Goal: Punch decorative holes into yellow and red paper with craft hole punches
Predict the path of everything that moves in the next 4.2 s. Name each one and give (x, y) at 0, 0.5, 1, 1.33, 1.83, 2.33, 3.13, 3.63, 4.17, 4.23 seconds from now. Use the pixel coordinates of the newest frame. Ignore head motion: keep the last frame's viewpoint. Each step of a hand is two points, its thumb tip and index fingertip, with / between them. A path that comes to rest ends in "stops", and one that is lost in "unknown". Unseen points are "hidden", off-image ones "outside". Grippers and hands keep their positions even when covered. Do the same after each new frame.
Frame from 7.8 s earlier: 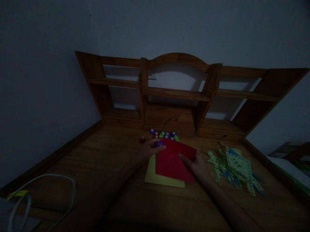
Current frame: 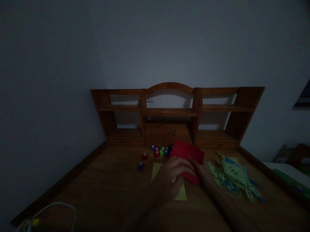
red paper sheet: hidden (185, 163) (184, 163) (179, 167) (181, 167) (180, 169) (177, 170) stops
red craft punch: (157, 154) (155, 150) (154, 147) (154, 148) (159, 156) (159, 155) (159, 156) stops
left hand: (179, 174)/(190, 172) (157, 156)/(157, 151) (156, 149)/(155, 146) (158, 149)/(157, 149) (162, 158)/(162, 151) (161, 155)/(164, 153) (160, 155)/(162, 154) (159, 156)/(160, 155) (161, 157)/(163, 156) (162, 157)/(164, 156)

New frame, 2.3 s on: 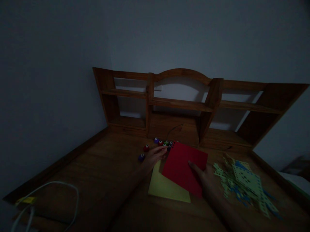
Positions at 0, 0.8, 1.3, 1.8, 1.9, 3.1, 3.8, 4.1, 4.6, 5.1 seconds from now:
red paper sheet: (185, 168) (182, 169) (182, 169) (182, 170) (182, 170) (181, 172) (181, 172) (181, 172) (181, 173) (182, 171)
left hand: (166, 150)/(168, 147) (164, 150)/(166, 149) (164, 151)/(164, 149) (165, 152)/(168, 151) (166, 153)/(168, 151) (169, 157)/(170, 154) (169, 158)/(170, 154) (170, 157)/(170, 154) (170, 156)/(170, 155) (169, 153)/(170, 153)

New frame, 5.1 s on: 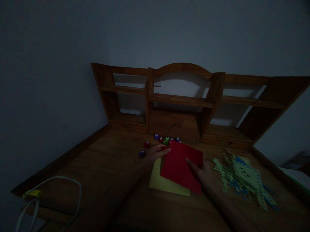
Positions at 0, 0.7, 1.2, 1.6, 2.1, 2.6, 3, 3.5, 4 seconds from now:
red paper sheet: (182, 166) (188, 161) (195, 155) (199, 152) (197, 142) (174, 150) (162, 134) (163, 135) (172, 149)
red craft punch: (165, 148) (153, 142) (153, 147) (154, 147) (154, 148) hidden hidden hidden hidden
purple craft punch: hidden hidden hidden hidden hidden hidden hidden (180, 147) (197, 152)
left hand: (169, 149)/(170, 149) (158, 143)/(157, 139) (156, 147)/(159, 147) (158, 140)/(160, 141) (180, 158)/(182, 161) (163, 142)/(165, 144) (158, 140)/(160, 140) (159, 142)/(161, 140) (166, 152)/(167, 154)
right hand: (187, 159)/(187, 163) (193, 156)/(192, 154) (198, 154)/(196, 151) (204, 153)/(202, 148) (191, 156)/(186, 155) (188, 161)/(187, 154) (194, 147)/(191, 146) (181, 150)/(182, 148) (196, 156)/(197, 151)

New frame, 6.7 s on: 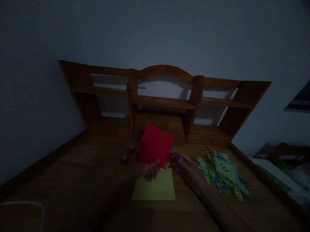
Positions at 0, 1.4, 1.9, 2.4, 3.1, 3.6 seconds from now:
red paper sheet: (155, 146) (158, 143) (158, 143) (159, 146) (161, 150) (161, 150)
purple craft punch: (177, 158) (174, 160) (174, 161) (173, 164) (171, 165) (171, 166)
left hand: (160, 160)/(156, 177) (162, 160)/(159, 172) (162, 161)/(159, 171) (163, 165)/(159, 174) (163, 169)/(158, 176) (163, 169)/(158, 176)
right hand: (179, 159)/(175, 156) (172, 165)/(172, 159) (172, 166)/(171, 160) (172, 166)/(171, 163) (172, 165)/(170, 167) (171, 165)/(169, 167)

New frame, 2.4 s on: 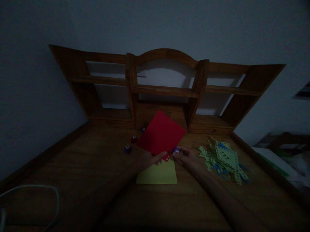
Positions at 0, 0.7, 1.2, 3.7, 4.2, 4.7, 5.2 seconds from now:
red paper sheet: (161, 135) (163, 139) (163, 139) hidden hidden (152, 131) (156, 134)
purple craft punch: (175, 151) (173, 153) (173, 153) (171, 152) (174, 151) (176, 147) (186, 146)
right hand: (174, 154)/(173, 151) (174, 153)/(172, 155) (174, 153)/(171, 155) (171, 158)/(170, 151) (172, 158)/(172, 147) (174, 152)/(175, 145) (188, 141)/(185, 142)

